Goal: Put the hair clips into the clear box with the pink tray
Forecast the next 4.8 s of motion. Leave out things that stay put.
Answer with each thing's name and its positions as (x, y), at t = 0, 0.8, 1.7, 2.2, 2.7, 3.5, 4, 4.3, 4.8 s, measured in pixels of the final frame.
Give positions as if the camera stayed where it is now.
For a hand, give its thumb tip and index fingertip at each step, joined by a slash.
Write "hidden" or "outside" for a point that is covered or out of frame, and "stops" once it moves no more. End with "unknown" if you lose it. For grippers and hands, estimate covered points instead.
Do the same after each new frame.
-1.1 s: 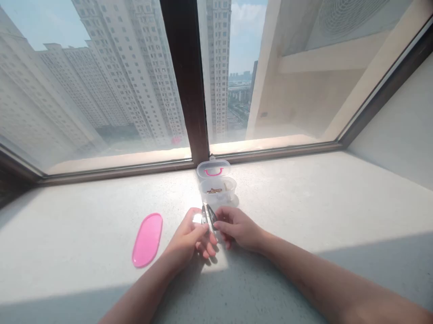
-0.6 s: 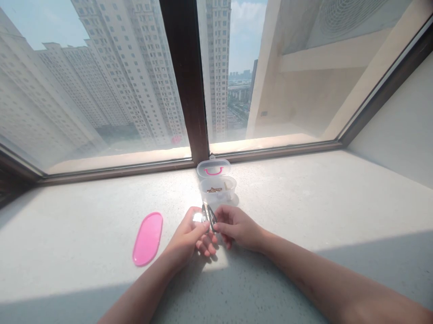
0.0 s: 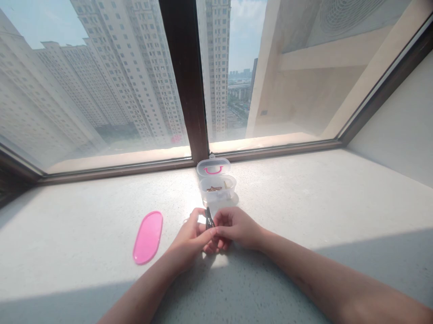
black hair clips: (209, 219) (211, 217) (210, 216) (209, 215) (223, 187) (224, 187) (220, 191) stops
pink oval tray: (148, 238) (148, 238) (148, 238) (148, 238) (148, 238) (148, 238) (148, 238) (149, 233) (150, 227)
left hand: (219, 227)/(212, 222) (212, 224)/(214, 222) (202, 219)/(204, 219) (199, 216)/(201, 213) (185, 208)/(183, 201) (191, 214)/(190, 203) (189, 212)/(188, 203) (176, 213)/(167, 202) (152, 235)/(147, 227)
right hand: (210, 231)/(218, 229) (211, 230)/(220, 231) (217, 216)/(217, 215) (218, 216)/(217, 218) (233, 191)/(233, 192) (234, 189)/(232, 189) (237, 188)/(233, 185) (234, 194)/(230, 188) (231, 192)/(230, 188)

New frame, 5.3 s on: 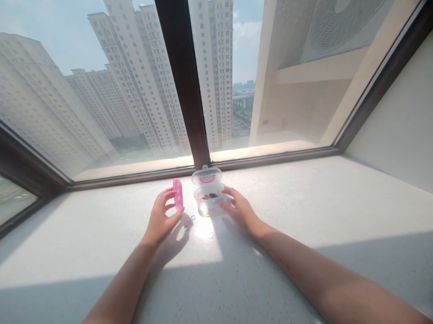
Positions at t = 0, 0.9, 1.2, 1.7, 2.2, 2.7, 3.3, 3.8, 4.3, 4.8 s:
pink oval tray: (178, 195) (212, 188) (211, 190) stops
left hand: (181, 208)/(178, 193) (205, 199)/(213, 196) (204, 199)/(212, 199) (204, 198)/(210, 198) (206, 200)/(207, 186) (206, 198)/(209, 198) (205, 197)/(207, 199) (203, 197)/(207, 198) (203, 201)/(204, 200) (205, 200)/(208, 196)
right hand: (223, 203)/(221, 194) (223, 203)/(226, 185) (223, 204)/(222, 184) stops

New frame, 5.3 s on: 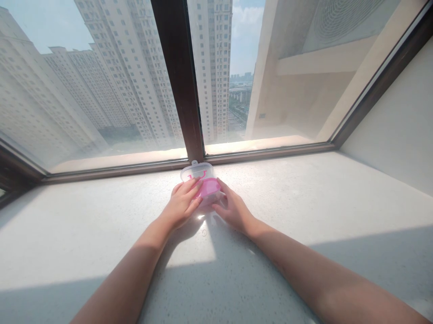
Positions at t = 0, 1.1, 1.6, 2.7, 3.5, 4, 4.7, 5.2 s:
left hand: (200, 198)/(205, 183) (174, 185)/(178, 182) (197, 228)/(200, 223) (204, 229)/(206, 233) (202, 225)/(207, 232) (201, 229)/(206, 233) (200, 225)/(202, 230) (200, 227)/(201, 232)
right hand: (216, 205)/(216, 179) (204, 234)/(195, 221) (205, 229)/(206, 233) (205, 220)/(204, 219) (205, 226)/(206, 226) (207, 232)/(208, 236) (206, 222)/(207, 224) (207, 221)/(207, 223)

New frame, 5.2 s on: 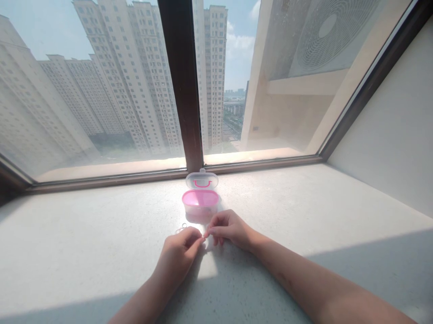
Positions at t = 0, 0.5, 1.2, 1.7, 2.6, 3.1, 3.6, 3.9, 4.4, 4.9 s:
left hand: (201, 239)/(202, 245) (204, 239)/(205, 244) (204, 237)/(203, 244) (203, 235)/(203, 242) (203, 234)/(204, 241) (202, 234)/(205, 241) stops

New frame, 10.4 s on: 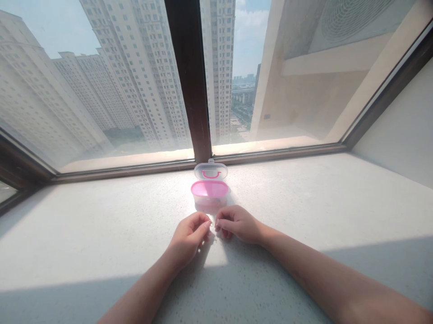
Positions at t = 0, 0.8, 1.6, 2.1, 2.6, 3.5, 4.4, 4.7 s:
small pale elastic hair tie: (212, 223) (213, 225) (213, 226) (193, 202) (198, 181) hidden hidden hidden
small pink elastic hair tie: hidden hidden hidden (199, 222) (199, 222) (199, 222) (217, 224) (214, 228)
left hand: (210, 223)/(210, 230) (212, 223)/(211, 229) (214, 226)/(210, 232) (190, 207)/(191, 208) (193, 185)/(195, 190) (187, 215)/(188, 218) (212, 226)/(212, 230) (213, 225)/(211, 229)
right hand: (219, 224)/(218, 230) (218, 226)/(218, 233) (214, 226)/(217, 233) (214, 225)/(218, 231) (215, 225)/(221, 230) (216, 233)/(208, 226) (216, 229)/(222, 236) (216, 227)/(221, 238)

